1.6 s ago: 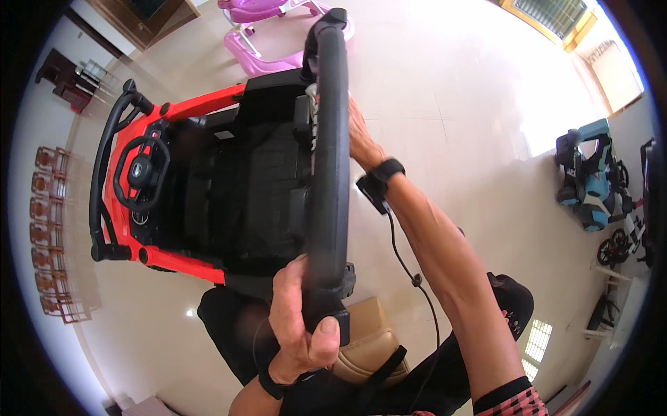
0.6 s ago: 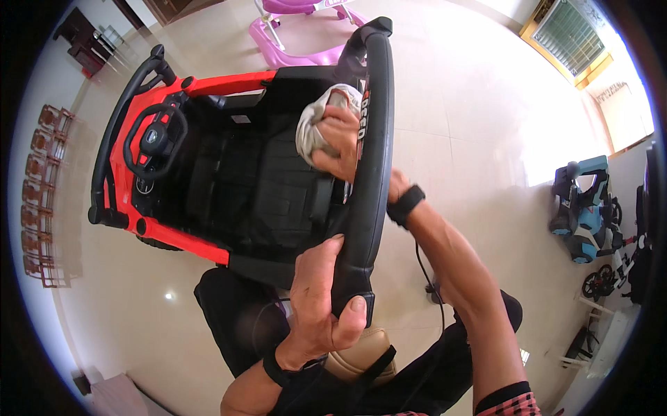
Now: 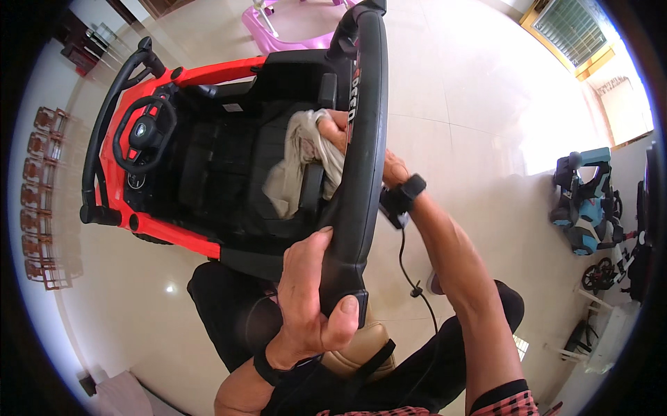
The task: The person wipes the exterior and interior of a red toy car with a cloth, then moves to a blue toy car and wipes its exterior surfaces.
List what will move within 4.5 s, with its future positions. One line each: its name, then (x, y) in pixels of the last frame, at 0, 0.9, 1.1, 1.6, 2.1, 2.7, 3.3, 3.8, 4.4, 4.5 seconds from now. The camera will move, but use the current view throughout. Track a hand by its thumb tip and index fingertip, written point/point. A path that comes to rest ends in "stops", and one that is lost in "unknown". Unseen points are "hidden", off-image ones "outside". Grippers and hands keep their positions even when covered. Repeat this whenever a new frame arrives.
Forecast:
red and black ride-on toy car: (240, 158) (219, 171) (228, 167) (220, 172) (231, 170) (229, 174) (277, 180) (311, 181) (277, 199) (272, 207)
light grey cloth: (302, 156) (351, 147) (318, 118) (316, 106) (289, 173) (291, 174) (343, 207) (330, 132) (320, 271) (326, 270)
left hand: (350, 300)/(324, 234) (351, 298)/(323, 234) (355, 298)/(326, 233) (349, 295)/(324, 231) (343, 297)/(319, 233) (342, 299)/(317, 233) (324, 293)/(306, 220) (317, 292)/(295, 218) (312, 277)/(304, 214) (317, 272)/(309, 211)
right hand: (315, 158)/(317, 141) (380, 128)/(367, 132) (328, 119)/(329, 99) (320, 144)/(315, 99) (270, 156)/(293, 157) (299, 181)/(302, 171) (324, 246)/(321, 236) (329, 128)/(334, 121) (307, 252)/(309, 238) (315, 251)/(316, 237)

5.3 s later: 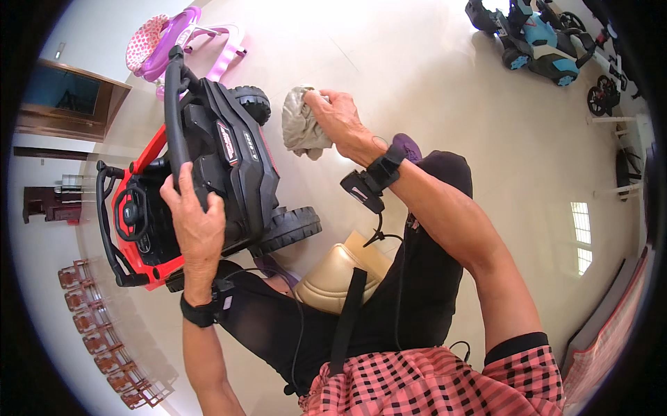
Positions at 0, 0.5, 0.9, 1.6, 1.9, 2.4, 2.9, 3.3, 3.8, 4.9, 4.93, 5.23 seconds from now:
red and black ride-on toy car: (193, 177) (196, 173) (191, 175) (184, 165) (189, 168) (187, 170) (187, 175) (189, 170) (187, 158) stops
light grey cloth: (302, 123) (336, 116) (369, 118) (427, 88) (431, 91) (447, 121) (488, 127) (473, 151) (483, 158) (483, 152) (481, 150) (491, 133)
small stool with tan cushion: (340, 276) (340, 276) (340, 276) (340, 276) (340, 276) (340, 276) (340, 276) (340, 276) (340, 276) (387, 264) (386, 262) (392, 260)
left hand: (203, 196)/(182, 161) (187, 189)/(182, 161) (183, 184)/(180, 159) (176, 189)/(174, 168) (182, 187)/(175, 169) (189, 185)/(185, 168) (189, 185)/(188, 170) (200, 187)/(193, 165) (436, 248)/(444, 243) (397, 302)/(398, 297) (396, 303)/(397, 298) (406, 300)/(406, 299)
right hand: (310, 98)/(306, 111) (344, 94)/(341, 108) (378, 94)/(372, 106) (443, 74)/(433, 84) (448, 77)/(438, 83) (459, 106)/(451, 112) (508, 117)/(497, 117) (484, 127)/(472, 134) (495, 134)/(483, 139) (491, 151)/(486, 146) (488, 152)/(483, 146) (497, 130)/(492, 130)

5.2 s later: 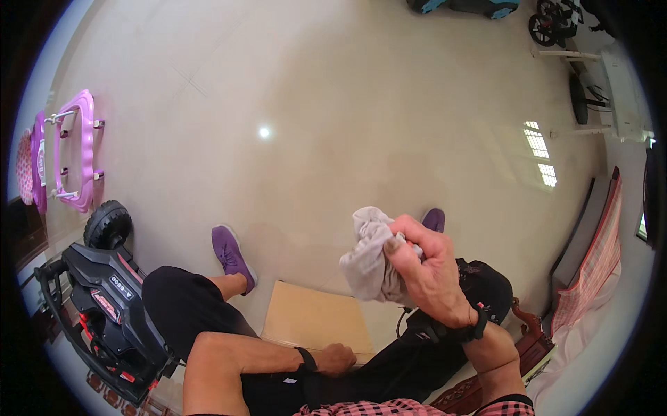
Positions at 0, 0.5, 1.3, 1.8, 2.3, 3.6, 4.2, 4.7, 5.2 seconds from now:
light grey cloth: (371, 257) (425, 176) (441, 195) (402, 199) (382, 148) (380, 193) (404, 212) (420, 208) (543, 102)
blue ride-on toy excavator car: (464, 6) (464, 6) (464, 6) (464, 6) (464, 6) (464, 6) (464, 6) outside outside
small stool with tan cushion: (316, 328) (326, 303) (326, 303) (327, 303) (325, 293) (522, 165) stops
left hand: (343, 366)/(344, 362) (352, 340)/(350, 334) (349, 318)/(348, 308) (357, 330)/(356, 323) (352, 335)/(348, 330) (309, 97)/(290, 20) unknown
right hand: (383, 248)/(376, 240) (440, 146)/(427, 155) (477, 161)/(456, 171) (417, 176)/(407, 180) (392, 132)/(384, 134) (393, 163)/(384, 175) (429, 195)/(409, 190) (446, 189)/(424, 181) (548, 85)/(534, 83)

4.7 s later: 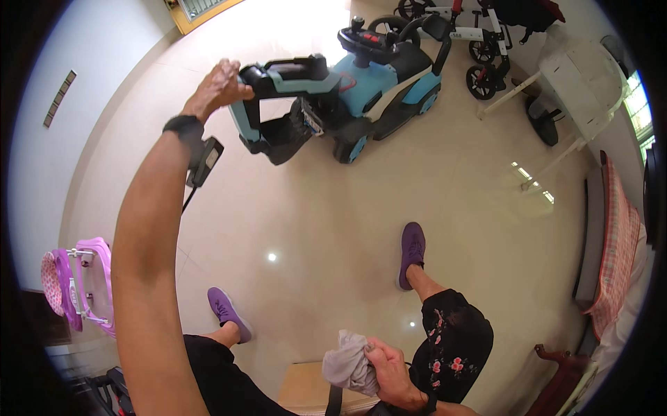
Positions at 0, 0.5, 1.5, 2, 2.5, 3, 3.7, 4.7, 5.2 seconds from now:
light grey cloth: (349, 364) (409, 278) (410, 126) (350, 102) (298, 56) (306, 63) (331, 58) (307, 35) (309, 68)
blue ride-on toy excavator car: (356, 92) (351, 95) (349, 77) (344, 77) (346, 83) (342, 83) (339, 79) (342, 84) (344, 84)
left hand: (249, 92)/(234, 73) (231, 106)/(224, 90) (242, 81)/(219, 58) (247, 35)/(232, 68) (248, 42)/(237, 72) (243, 50)/(235, 76) (261, 56)/(245, 70) (190, 54)/(222, 90) (207, 39)/(232, 76)
right hand: (367, 348)/(351, 345) (420, 251)/(406, 258) (416, 106)/(410, 118) (353, 80)/(350, 94) (295, 46)/(309, 59) (292, 50)/(299, 64) (298, 39)/(304, 42) (233, 60)/(246, 60) (308, 59)/(301, 51)

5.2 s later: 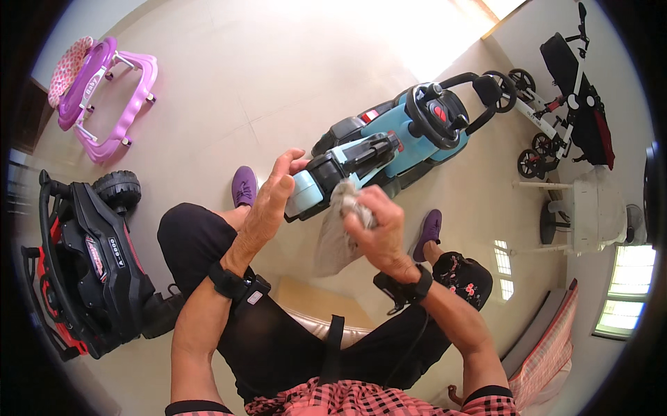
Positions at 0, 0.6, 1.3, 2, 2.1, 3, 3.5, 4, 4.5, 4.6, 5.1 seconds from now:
light grey cloth: (340, 229) (324, 199) (368, 154) (387, 164) (388, 164) (379, 165) (376, 189) (342, 198) (399, 185) (399, 183) (368, 195)
blue ride-on toy excavator car: (394, 144) (415, 141) (430, 129) (432, 127) (437, 128) (447, 135) (432, 136) stops
left hand: (282, 171)/(298, 152) (287, 180)/(296, 155) (301, 189)/(295, 157) (298, 190)/(291, 154) (302, 189)/(294, 154) (304, 183)/(295, 156) (299, 183)/(289, 154) (302, 182)/(292, 153) (302, 182)/(281, 152) (304, 183)/(281, 151) (303, 182)/(289, 153)
right hand: (346, 212)/(347, 200) (325, 213)/(335, 204) (378, 122)/(383, 123) (390, 114)/(377, 113) (383, 123)/(371, 126) (393, 141)/(385, 139) (396, 167)/(398, 167) (345, 198)/(354, 185) (408, 176)/(402, 177) (402, 174)/(399, 176) (360, 210)/(371, 197)

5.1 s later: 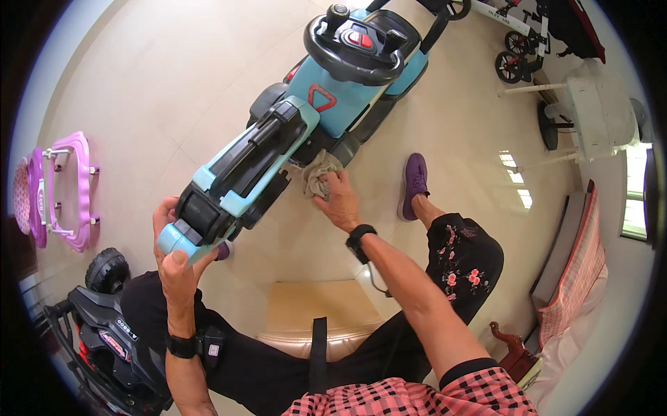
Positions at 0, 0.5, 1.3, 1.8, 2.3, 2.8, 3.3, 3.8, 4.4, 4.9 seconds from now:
light grey cloth: (321, 175) (334, 150) (287, 182) (275, 223) (220, 271) (248, 264) (177, 244) (153, 259) (161, 232) (206, 208)
blue ride-on toy excavator car: (321, 99) (320, 103) (281, 123) (263, 140) (263, 153) (242, 171) (254, 169) (254, 169) (255, 143) (257, 144)
left hand: (180, 248)/(178, 198) (178, 247)/(170, 196) (184, 241)/(182, 190) (159, 223)/(187, 188) (158, 219)/(187, 186) (145, 235)/(195, 189) (145, 259)/(149, 212) (150, 285)/(135, 249) (181, 251)/(165, 229) (206, 210)/(206, 204)
right hand: (318, 194)/(326, 175) (335, 145)/(348, 139) (285, 187)/(297, 172) (277, 222)/(277, 209) (220, 263)/(219, 249) (250, 261)/(255, 252) (187, 255)/(188, 215) (189, 188)/(188, 167) (206, 154)/(214, 157) (218, 138)/(221, 143)

